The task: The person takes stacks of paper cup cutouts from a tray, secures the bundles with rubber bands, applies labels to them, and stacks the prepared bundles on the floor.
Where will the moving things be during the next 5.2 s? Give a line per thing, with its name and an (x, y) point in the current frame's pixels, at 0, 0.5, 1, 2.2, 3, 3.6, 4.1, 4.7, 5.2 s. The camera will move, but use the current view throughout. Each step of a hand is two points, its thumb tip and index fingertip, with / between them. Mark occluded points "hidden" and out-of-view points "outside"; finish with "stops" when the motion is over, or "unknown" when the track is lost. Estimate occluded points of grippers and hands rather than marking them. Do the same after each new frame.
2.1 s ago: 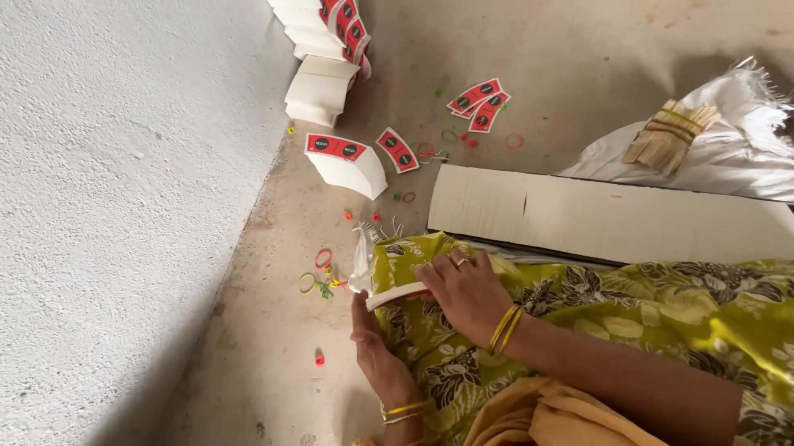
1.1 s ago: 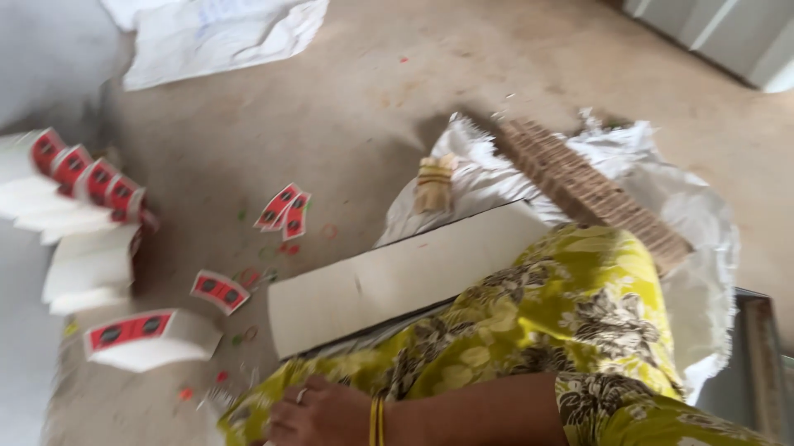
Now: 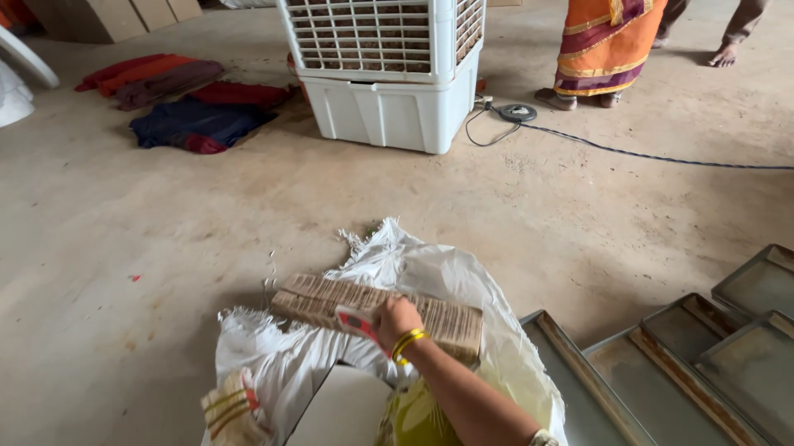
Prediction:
stack of red-printed paper cup cutouts: (360, 323) (373, 309) (362, 331) (347, 370) hidden hidden hidden hidden hidden
left hand: (355, 382)/(328, 351) (356, 341)/(334, 323) (344, 371)/(309, 354) (352, 372)/(284, 371) (360, 419)/(341, 400) outside (304, 380)/(290, 372) (322, 386)/(309, 384) (312, 386)/(317, 373)
right hand: (378, 321)/(378, 324) (386, 314)/(390, 314) (375, 330)/(376, 330) (365, 377)/(366, 367) (365, 386)/(363, 370) (360, 410)/(354, 394) (359, 403)/(347, 388) (357, 398)/(340, 383) (369, 393)/(342, 377)

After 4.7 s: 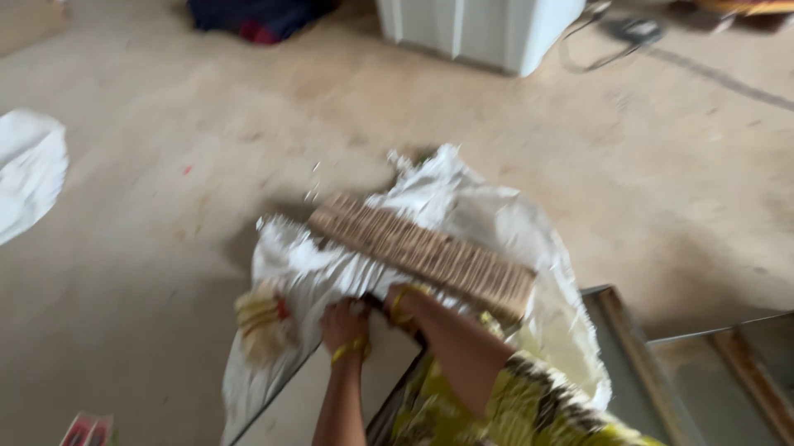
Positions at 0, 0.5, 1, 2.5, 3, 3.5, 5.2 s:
left hand: (365, 307)/(353, 302) (356, 306)/(362, 295) (358, 309)/(365, 291) (321, 349)/(322, 338) (347, 351)/(321, 332) (339, 415)/(314, 387) outside
right hand: (397, 326)/(383, 308) (410, 325)/(385, 303) (410, 323)/(384, 301) (404, 320)/(390, 310) (406, 323)/(381, 308) (413, 311)/(400, 301) unknown

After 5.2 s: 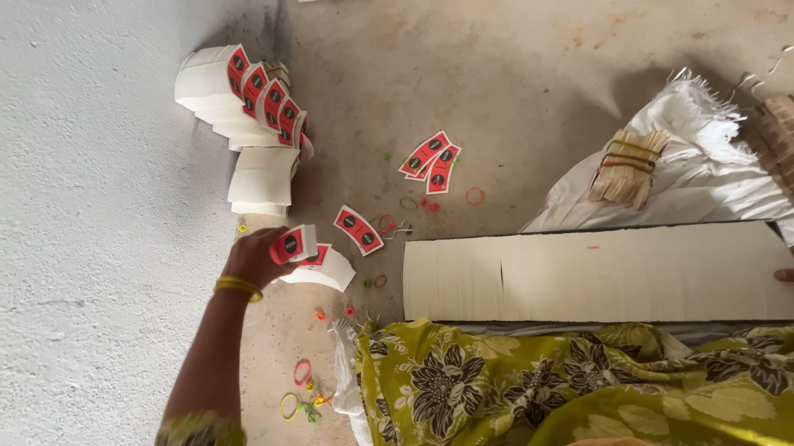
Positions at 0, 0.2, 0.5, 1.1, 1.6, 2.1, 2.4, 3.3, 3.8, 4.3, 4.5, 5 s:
stack of red-printed paper cup cutouts: (290, 245) (321, 320) (436, 429) (410, 429) (391, 430) (411, 416) (399, 409) (560, 304) outside outside outside outside
left hand: (297, 267)/(291, 232) (344, 332)/(328, 302) outside/(429, 394) (407, 432)/(397, 396) outside/(352, 418) (386, 388)/(368, 364) (381, 387)/(377, 369) (529, 322)/(541, 279) (775, 273)/(759, 220) (790, 272)/(741, 204) (783, 276)/(734, 203) (792, 271)/(727, 204)

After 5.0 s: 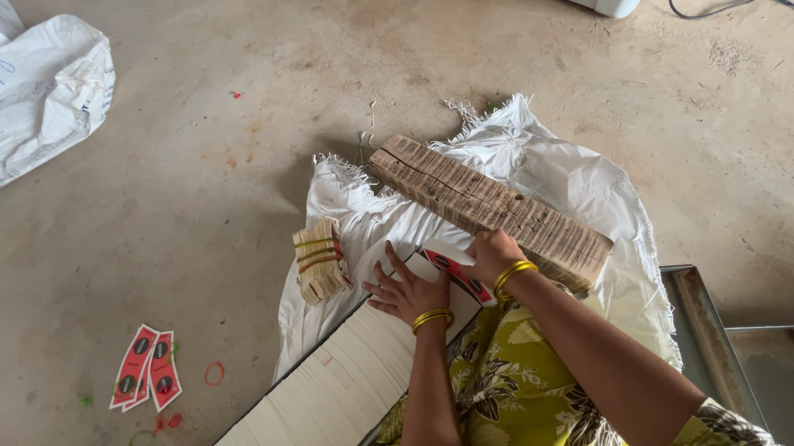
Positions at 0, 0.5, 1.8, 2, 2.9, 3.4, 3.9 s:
stack of red-printed paper cup cutouts: (457, 273) (442, 263) hidden hidden hidden hidden hidden
left hand: (448, 265)/(385, 244) (447, 268)/(382, 246) (428, 259)/(396, 243) (421, 257)/(402, 242) (408, 263)/(405, 254) (402, 265)/(404, 259) (407, 264)/(409, 252)
right hand: (463, 273)/(471, 262) (451, 274)/(463, 264) (451, 290)/(457, 272) (447, 289)/(451, 265) (471, 305)/(460, 276) (465, 288)/(459, 277) (465, 289)/(457, 282)

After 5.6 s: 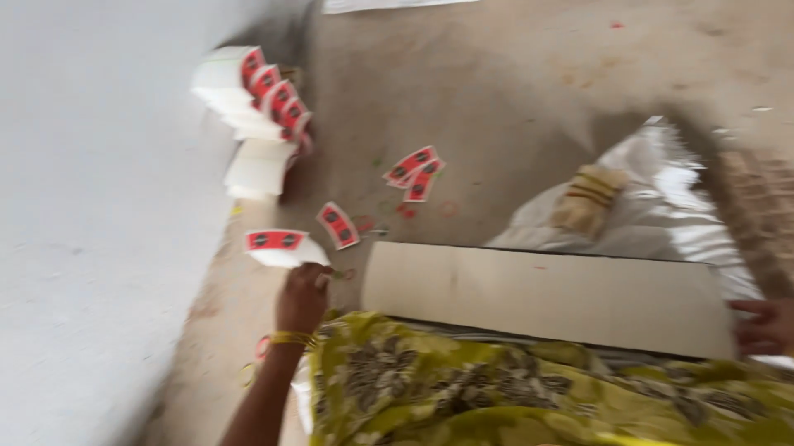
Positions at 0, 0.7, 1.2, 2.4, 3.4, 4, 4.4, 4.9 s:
stack of red-printed paper cup cutouts: (275, 240) (295, 242) (286, 232) (317, 382) (321, 381) (515, 296) outside outside
left hand: (331, 283)/(335, 271) (288, 258)/(305, 231) (285, 250)/(293, 221) (281, 400)/(276, 371) (317, 397)/(319, 368) (486, 293)/(495, 269) (726, 292)/(732, 239) (756, 325)/(749, 253)

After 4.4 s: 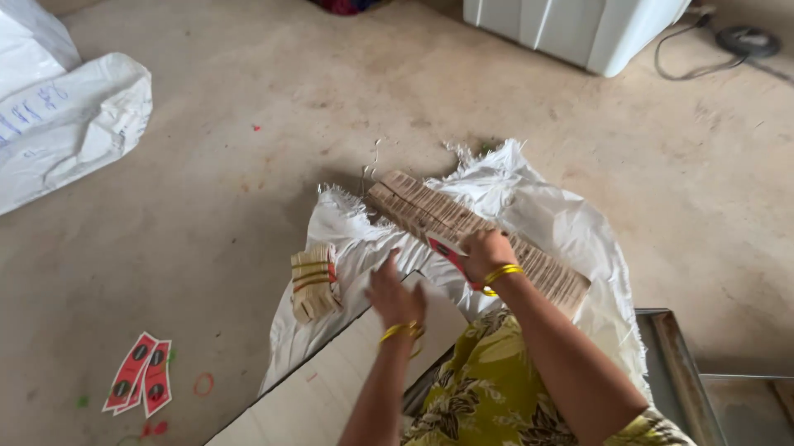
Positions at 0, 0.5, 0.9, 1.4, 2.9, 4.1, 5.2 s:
stack of red-printed paper cup cutouts: (452, 255) (457, 265) (445, 289) (446, 291) (560, 350) (478, 247) (446, 295)
left hand: (419, 282)/(394, 248) (451, 285)/(414, 244) (439, 280)/(385, 252) (436, 282)/(379, 254) (527, 350)/(528, 337) (406, 271)/(385, 244) (439, 283)/(381, 258)
right hand: (449, 250)/(467, 253) (462, 263)/(468, 256) (451, 281)/(455, 271) (448, 286)/(453, 275) (580, 352)/(582, 335) (474, 242)/(482, 244) (440, 288)/(450, 277)

